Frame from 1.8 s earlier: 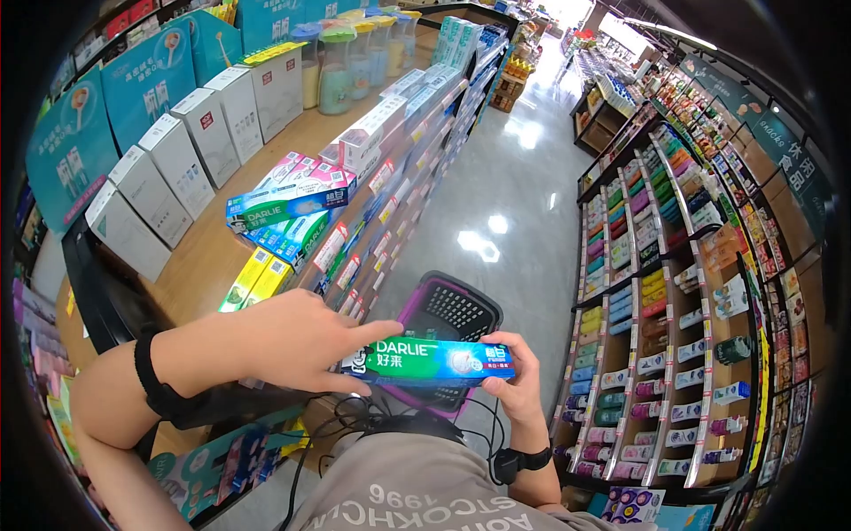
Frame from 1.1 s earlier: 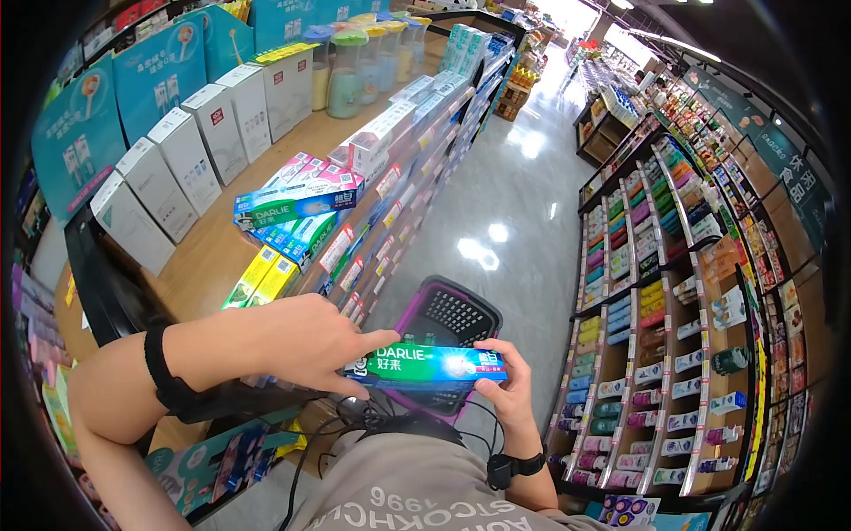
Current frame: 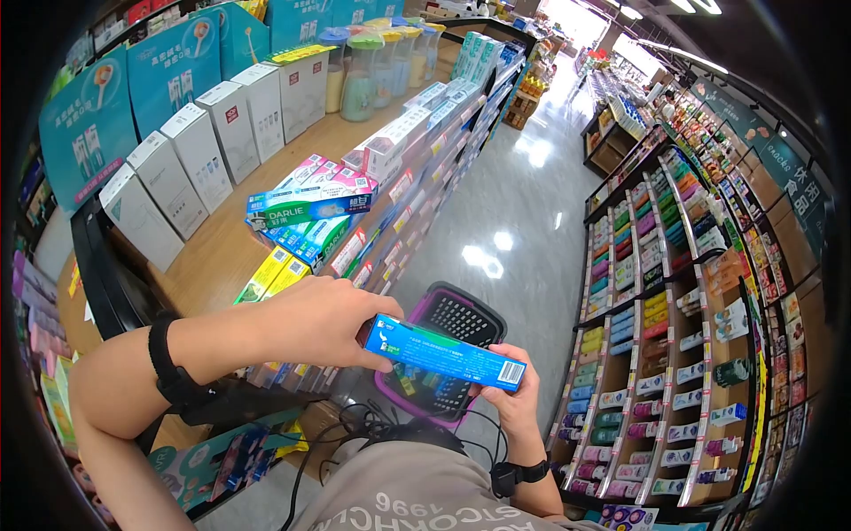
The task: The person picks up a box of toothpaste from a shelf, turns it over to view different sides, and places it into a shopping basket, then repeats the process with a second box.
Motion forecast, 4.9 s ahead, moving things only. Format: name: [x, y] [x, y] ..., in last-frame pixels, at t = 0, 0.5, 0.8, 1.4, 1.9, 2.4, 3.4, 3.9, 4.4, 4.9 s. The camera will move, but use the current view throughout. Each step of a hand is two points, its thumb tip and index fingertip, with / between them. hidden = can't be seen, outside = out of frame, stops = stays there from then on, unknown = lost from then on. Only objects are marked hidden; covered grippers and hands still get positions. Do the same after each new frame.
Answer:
green and blue Darlie toothpaste box: [444, 353] [439, 352] [440, 349] [450, 358] [464, 370] [466, 377] [468, 378] [481, 385] [470, 376] [475, 361]
left hand: [386, 374]/[393, 325] [382, 371]/[385, 327] [388, 373]/[377, 336] [408, 365]/[396, 331] [401, 362]/[420, 322] [401, 370]/[414, 332] [394, 371]/[412, 334] [410, 380]/[434, 342] [397, 371]/[422, 336] [392, 359]/[423, 320]
right hand: [477, 390]/[493, 349] [474, 391]/[488, 349] [484, 388]/[485, 353] [504, 387]/[491, 371] [533, 381]/[510, 382] [529, 387]/[508, 385] [530, 388]/[510, 382] [540, 393]/[518, 385] [513, 409]/[501, 365] [513, 394]/[511, 350]

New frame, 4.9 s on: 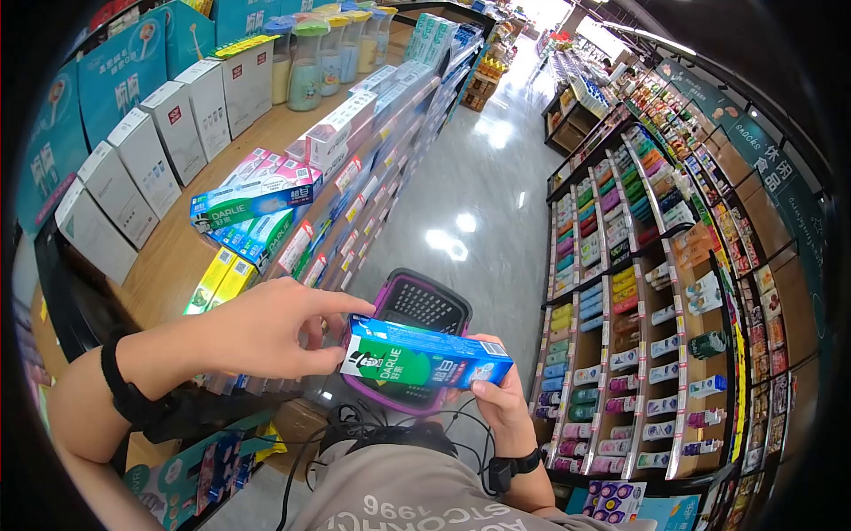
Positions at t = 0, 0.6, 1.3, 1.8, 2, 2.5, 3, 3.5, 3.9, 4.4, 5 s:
green and blue Darlie toothpaste box: [425, 354] [425, 358] [432, 362] [432, 370] [430, 362] [434, 362] [434, 362] [422, 343] [416, 349] [450, 293] [401, 388]
left hand: [333, 360]/[365, 315] [334, 371]/[367, 321] [346, 392]/[377, 328] [353, 414]/[388, 341] [354, 398]/[377, 337] [360, 365]/[380, 330] [362, 390]/[386, 336] [365, 364]/[360, 324] [372, 346]/[341, 332] [344, 379]/[351, 336] [334, 372]/[342, 339]
right hand: [471, 386]/[468, 339] [477, 374]/[469, 339] [499, 362]/[476, 331] [516, 355]/[491, 321] [516, 356]/[490, 321] [504, 391]/[494, 327] [518, 382]/[491, 332] [510, 379]/[469, 347] [493, 388]/[456, 364] [481, 319]/[463, 316] [409, 393]/[411, 401]

